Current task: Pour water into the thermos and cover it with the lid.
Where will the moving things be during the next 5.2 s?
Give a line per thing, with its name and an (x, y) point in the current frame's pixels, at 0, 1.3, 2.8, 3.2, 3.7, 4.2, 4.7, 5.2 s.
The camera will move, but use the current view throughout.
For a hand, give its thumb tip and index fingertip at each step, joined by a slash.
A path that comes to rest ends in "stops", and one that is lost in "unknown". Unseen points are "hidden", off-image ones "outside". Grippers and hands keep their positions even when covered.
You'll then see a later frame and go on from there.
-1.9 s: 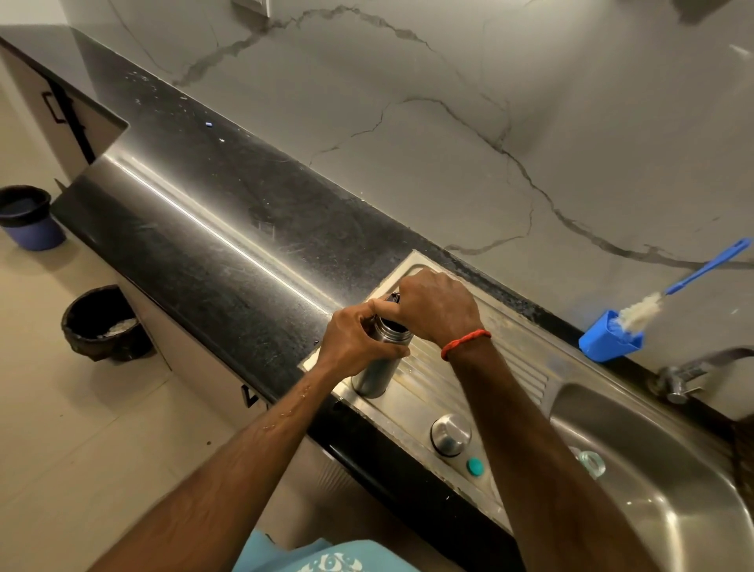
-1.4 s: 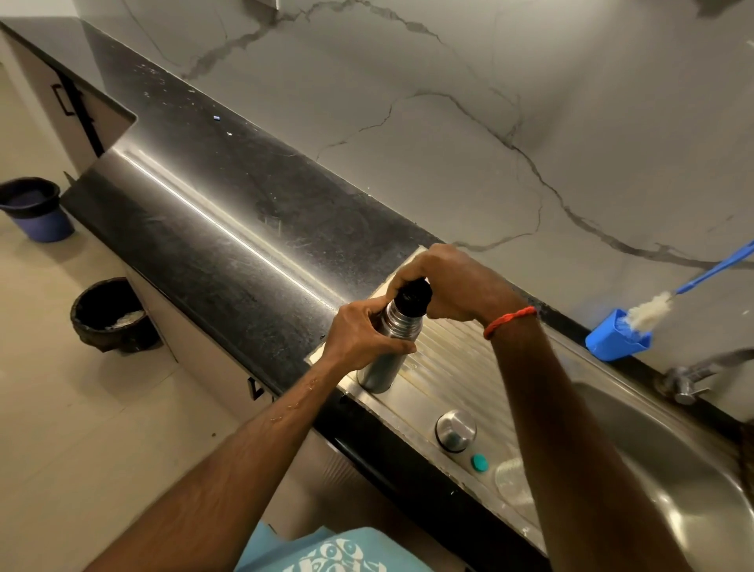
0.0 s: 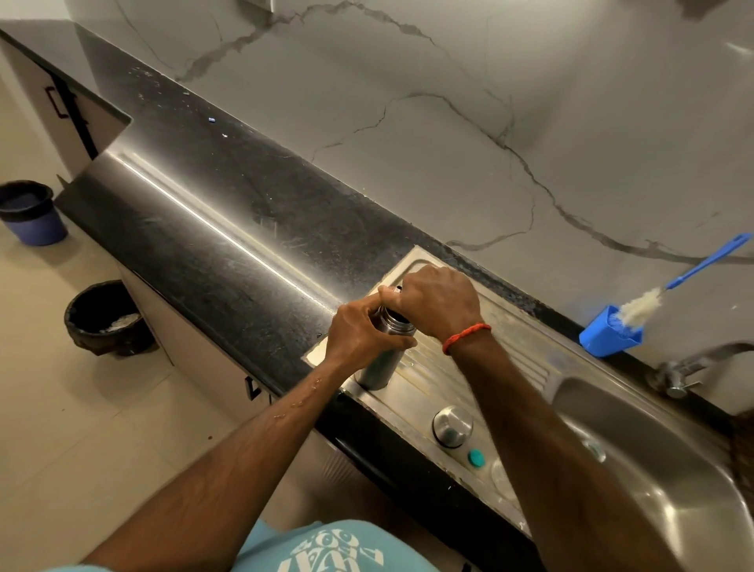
steel thermos cup lid: (451, 426) (451, 426) (449, 417) (446, 301) (400, 310) stops
left hand: (416, 340)/(396, 304) (415, 340)/(398, 314) (416, 342)/(399, 299) (416, 344)/(401, 296) (417, 342)/(390, 289) (417, 343)/(393, 298) (418, 343)/(400, 300) (418, 343)/(398, 301)
right hand: (381, 289)/(417, 303) (376, 297)/(411, 293) (455, 409)/(445, 391) (452, 323)/(436, 279) (404, 325)/(382, 288) (395, 322)/(390, 283) (380, 302)/(402, 288) (386, 292)/(405, 286)

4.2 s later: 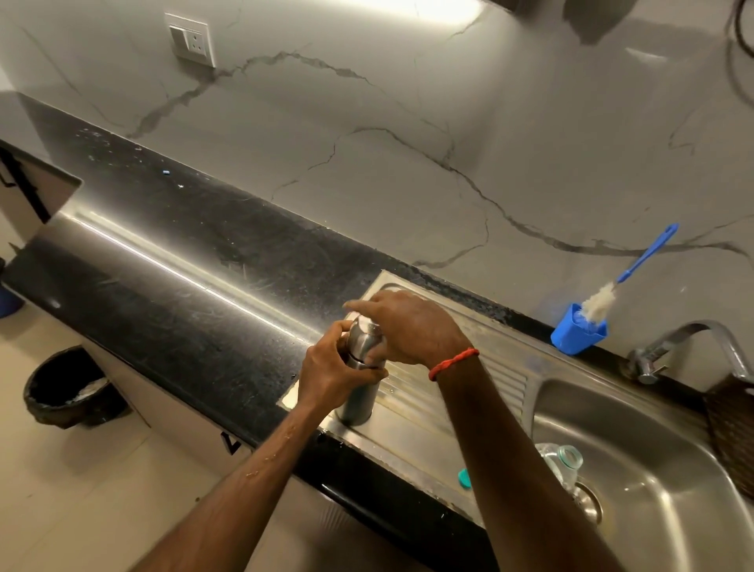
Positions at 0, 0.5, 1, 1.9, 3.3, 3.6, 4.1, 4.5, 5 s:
steel thermos flask: (359, 393) (359, 393) (358, 392) (359, 395) (361, 377) stops
clear plastic water bottle: (557, 467) (557, 467) (557, 467) (557, 467) (557, 467) (557, 476) (516, 405) (482, 412) (480, 423)
teal bottle cap: (464, 479) (464, 479) (464, 479) (464, 479) (464, 479) (464, 479) (464, 479) (466, 473) (522, 403)
left hand: (387, 372)/(358, 330) (388, 372)/(365, 331) (387, 373)/(364, 333) (387, 369)/(354, 327) (565, 477)/(558, 407) (554, 508)/(563, 439) (512, 431)/(520, 380) (479, 437)/(491, 386) (483, 447)/(491, 391)
right hand: (361, 356)/(352, 316) (343, 338)/(365, 320) (347, 327)/(368, 317) (348, 345)/(343, 319) (575, 390)/(583, 377) (609, 426)/(605, 418) (497, 474)/(499, 454) (475, 479)/(468, 468) (520, 416)/(519, 393)

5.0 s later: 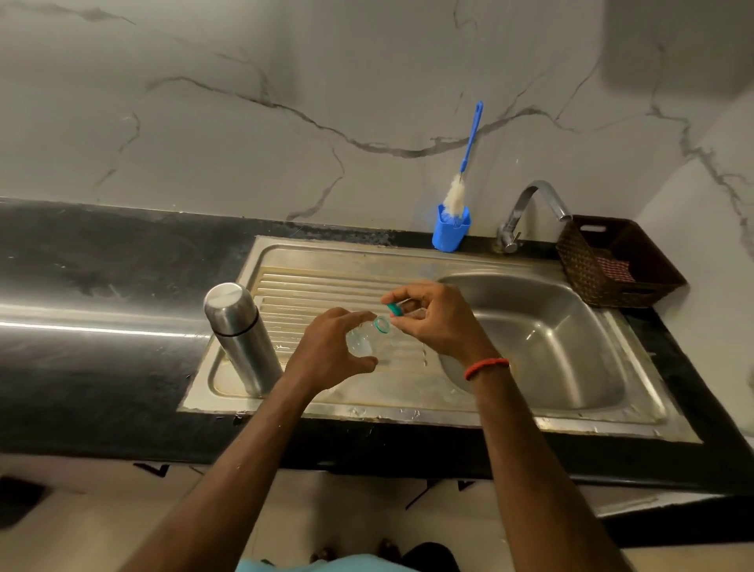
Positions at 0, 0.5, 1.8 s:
clear plastic water bottle: (360, 342) (357, 342) (342, 360)
teal bottle cap: (395, 309) (377, 321) (352, 324)
left hand: (377, 360)/(371, 310) (373, 355)/(366, 306) (322, 302)/(330, 288)
right hand: (393, 321)/(385, 302) (367, 333)/(374, 314) (330, 333)/(345, 313)

